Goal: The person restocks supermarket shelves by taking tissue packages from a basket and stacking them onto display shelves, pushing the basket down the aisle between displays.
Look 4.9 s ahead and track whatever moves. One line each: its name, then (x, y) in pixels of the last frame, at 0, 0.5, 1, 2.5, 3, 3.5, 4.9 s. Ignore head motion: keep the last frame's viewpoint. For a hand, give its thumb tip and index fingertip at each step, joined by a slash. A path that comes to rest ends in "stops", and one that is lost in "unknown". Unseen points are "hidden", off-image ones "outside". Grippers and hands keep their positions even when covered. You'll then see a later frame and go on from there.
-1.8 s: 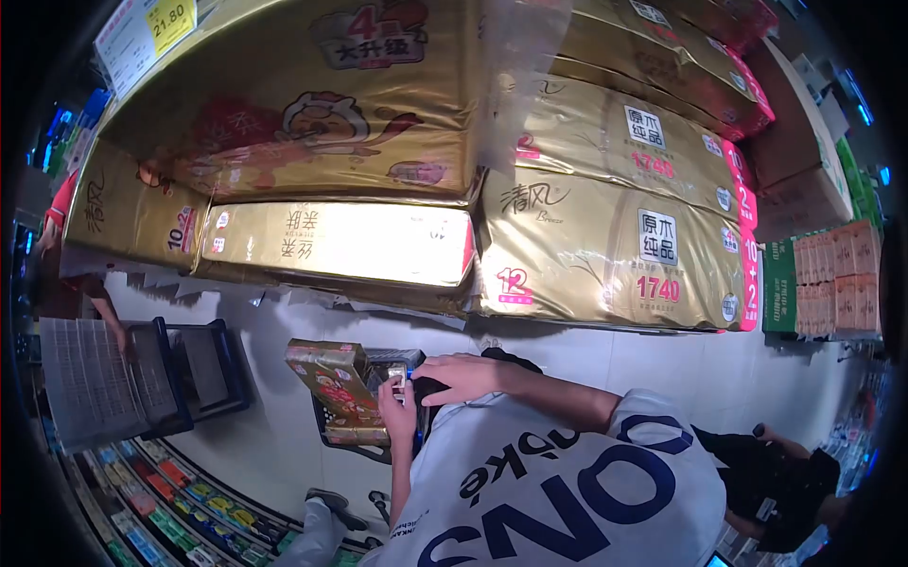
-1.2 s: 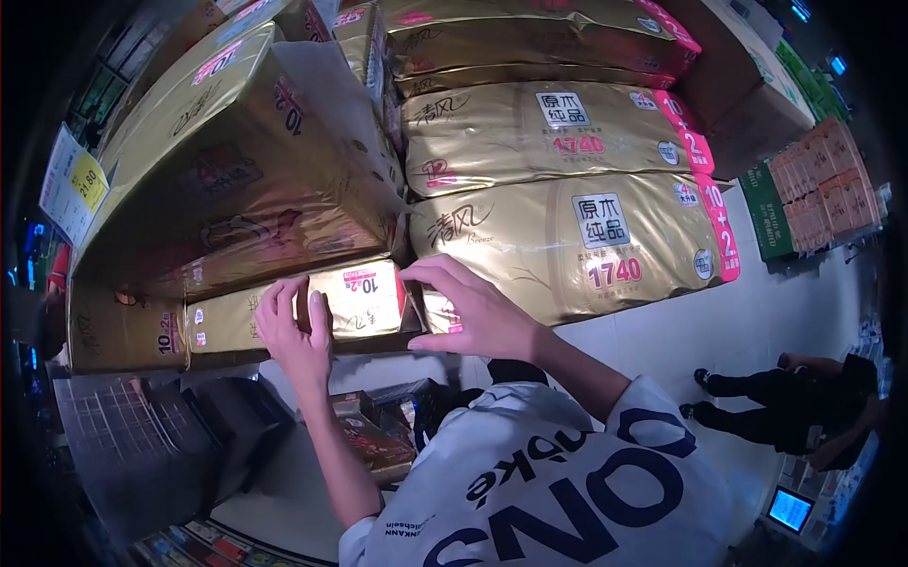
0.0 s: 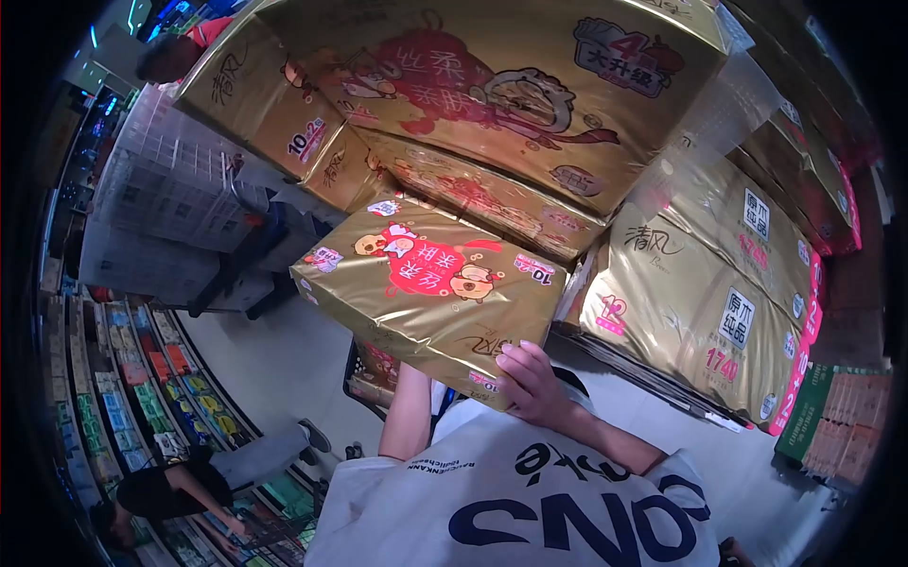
gold tissue package with red cartoon print: (430, 291) (417, 330) (405, 342) (390, 357) (370, 358) (365, 348) (454, 214)
left hand: (356, 326)/(376, 306) (360, 359)/(379, 336) (343, 386)/(359, 362) (274, 421)/(295, 406) (246, 398)/(270, 384) (239, 393)/(263, 377) (374, 229)/(423, 225)
right hand: (502, 391)/(496, 380) (440, 452)/(425, 436) (401, 377)/(429, 221) (406, 235)/(406, 234) (418, 300)/(404, 268) (416, 295)/(404, 266) (453, 331)/(518, 293)

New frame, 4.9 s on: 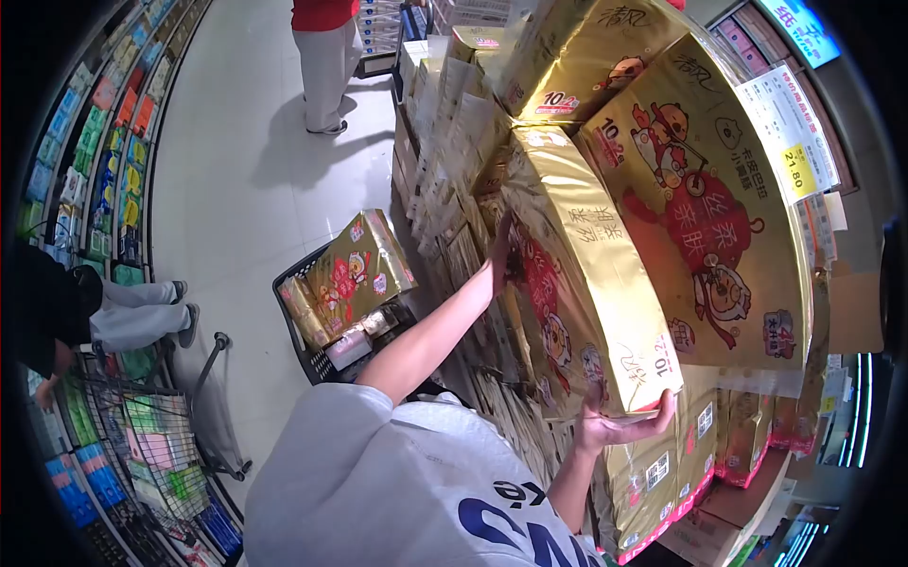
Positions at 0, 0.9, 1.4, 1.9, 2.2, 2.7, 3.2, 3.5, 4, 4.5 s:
gold tissue package with red cartoon print: (585, 272) (628, 276) (569, 262) stops
gold tissue package with red cartoon print: (355, 274) (355, 274) (355, 274) (355, 274) (355, 274) (354, 277) (339, 277) (339, 265) (374, 234) (485, 137)
left hand: (503, 211)/(532, 244) (538, 191)/(539, 183) (519, 222)/(496, 225) (445, 280)/(456, 284) (329, 306)/(343, 308) (273, 372)/(287, 372) (299, 341)/(314, 339) (309, 338)/(326, 336) (312, 274)/(343, 268) (292, 167)/(329, 135)
right hand: (592, 378)/(674, 394) (680, 426)/(751, 421) (620, 369)/(669, 354) (537, 331)/(556, 319) (392, 278)/(409, 255) (371, 263)/(390, 249) (349, 278)/(366, 252) (351, 272)/(368, 239) (397, 280)/(434, 218) (612, 273)/(674, 214)

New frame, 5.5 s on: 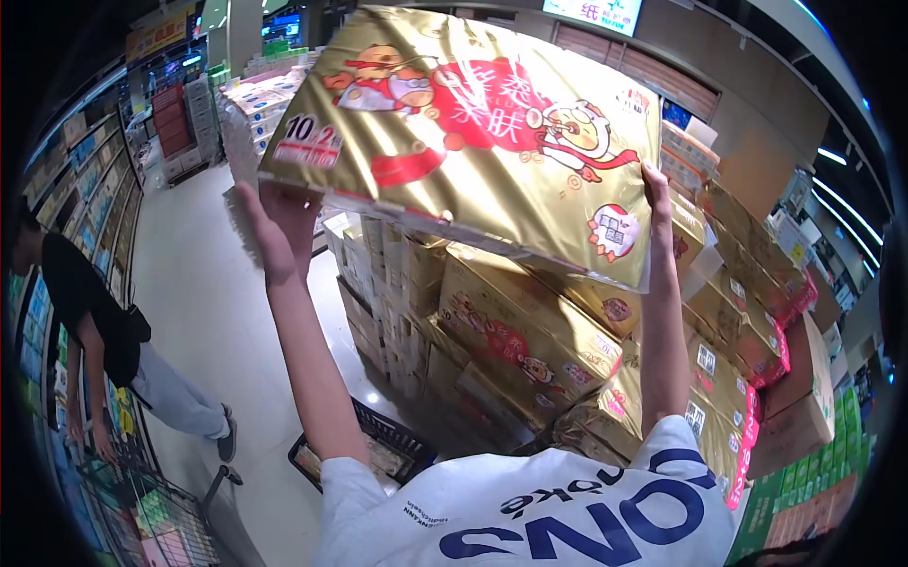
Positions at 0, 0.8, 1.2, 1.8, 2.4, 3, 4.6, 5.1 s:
gold tissue package with red cartoon print: (475, 142) (559, 239) (578, 259) (582, 260) (550, 245) (556, 244) (540, 247) (540, 247)
left hand: (237, 184)/(282, 151) (386, 231)/(407, 216) (437, 235)/(454, 229) (495, 262)/(479, 250) (511, 302)/(472, 284) (554, 315)/(499, 279) (290, 318)/(308, 327) (391, 501)/(397, 509)
right hand: (656, 169)/(630, 157) (667, 289)/(685, 262) (658, 339)/(708, 309) (657, 331)/(695, 322) (623, 316)/(666, 299) (711, 245)/(688, 224) (724, 340)/(723, 331) (412, 470)/(415, 465)

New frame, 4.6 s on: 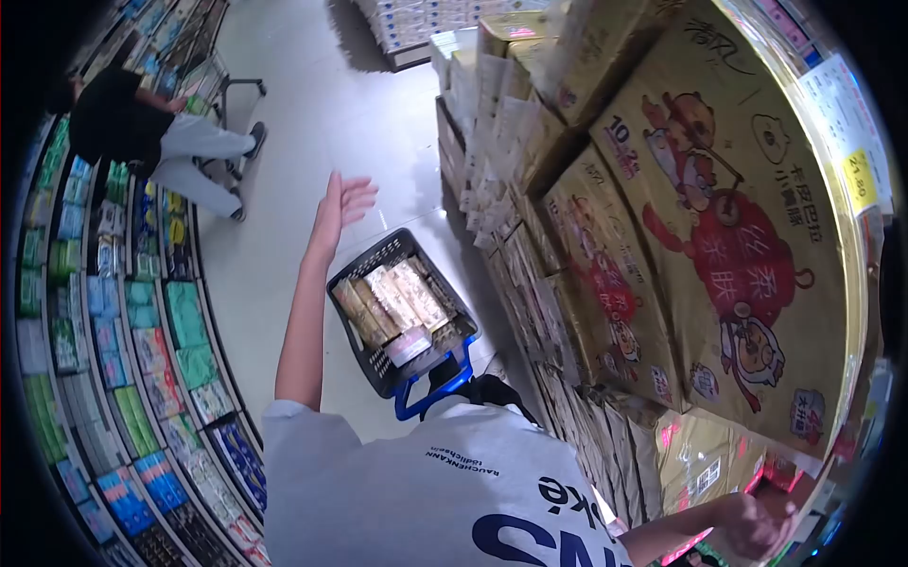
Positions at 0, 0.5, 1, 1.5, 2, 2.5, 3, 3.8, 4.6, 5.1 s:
gold tissue package with red cartoon print: (360, 312) (360, 312) (360, 312) (360, 312) (360, 312) (360, 312) (360, 312) (348, 213) (318, 154) (285, 99)
black wheeled shopping basket with blue handle: (402, 312) (401, 311) (388, 296) (359, 233) (353, 185) (356, 156) (350, 127) (359, 111) (351, 96) (267, 68)
left hand: (339, 176)/(367, 185) (409, 394)/(414, 400) (389, 364)/(390, 374) (342, 284)/(341, 292) (322, 230)/(321, 240) (325, 209)/(321, 218) (341, 191)/(336, 190) (335, 184)/(334, 184) (290, 115)/(289, 108) (201, 42)/(203, 32)
right hand: (773, 526)/(783, 511) (442, 381)/(447, 375) (411, 363)/(423, 362) (369, 281)/(374, 282) (344, 232)/(351, 236) (339, 213)/(346, 218) (347, 201)/(350, 205) (359, 199)/(361, 194) (353, 201)/(361, 200) (353, 145)/(353, 157)

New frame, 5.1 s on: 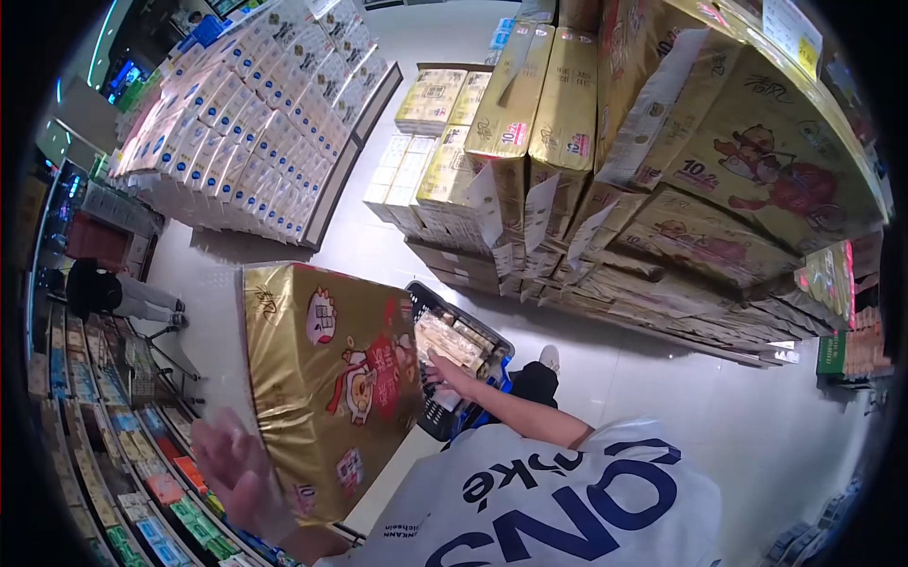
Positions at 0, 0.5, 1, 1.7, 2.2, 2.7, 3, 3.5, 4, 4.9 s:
gold tissue package with red cartoon print: (333, 386) (401, 334) (482, 295) (511, 289) (438, 246) (472, 283) (565, 259) (618, 180) (615, 123) (578, 26)
left hand: (250, 475)/(225, 456) (236, 386)/(209, 337) (331, 329)/(316, 302) (358, 358)/(383, 335) (385, 347)/(422, 324) (418, 355)/(470, 342) (474, 331)/(528, 329) (477, 335)/(552, 325) (492, 263)/(575, 357) (536, 259)/(524, 250)
right hand: (427, 353)/(427, 359) (554, 327)/(509, 319) (604, 371)/(626, 310) (559, 284)/(580, 191) outside/(267, 63) (379, 418)/(362, 315) (698, 261)/outside outside outside (461, 101)/(452, 40)

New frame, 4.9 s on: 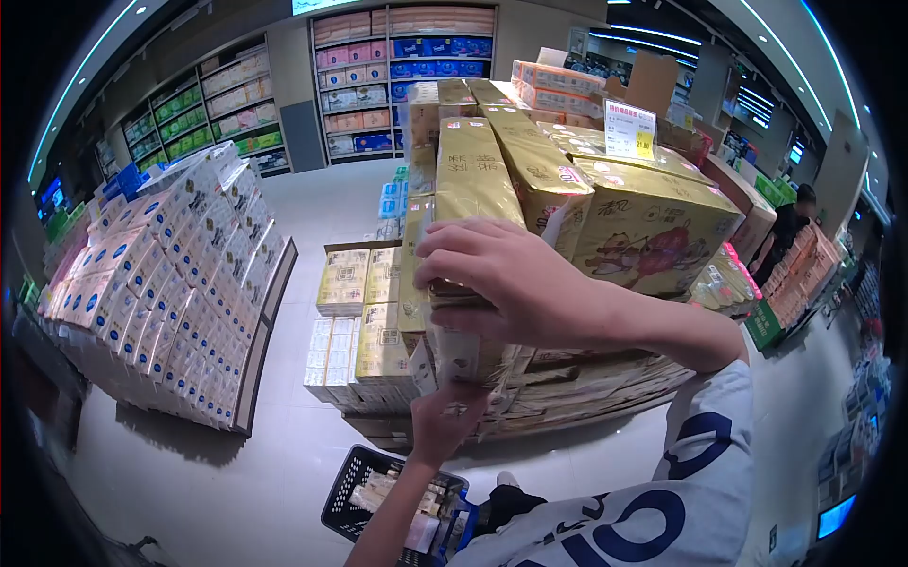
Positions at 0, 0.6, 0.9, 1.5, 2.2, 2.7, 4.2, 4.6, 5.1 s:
gold tissue package with red cartoon print: (472, 213) (476, 213) (473, 225) (493, 288) (493, 288) (493, 288) hidden hidden hidden
black wheeled shopping basket with blue handle: (394, 503) (394, 503) (394, 503) (402, 513) (370, 527) (345, 519) (251, 438) (252, 412) (239, 386)
left hand: (487, 397)/(476, 394) (482, 348)/(465, 309) (485, 368)/(469, 322) (463, 518)/(441, 500) (455, 540)/(457, 545) (431, 531)/(432, 539) (287, 509)/(289, 512) (244, 485)/(249, 487) (235, 457)/(240, 457)
right hand: (446, 317)/(436, 280) (461, 212)/(450, 186) (437, 220)/(426, 201) (415, 507)/(407, 497) (443, 527)/(450, 523) (423, 516)/(431, 514) (298, 485)/(305, 488) (275, 484)/(283, 487) (262, 456)/(269, 461)

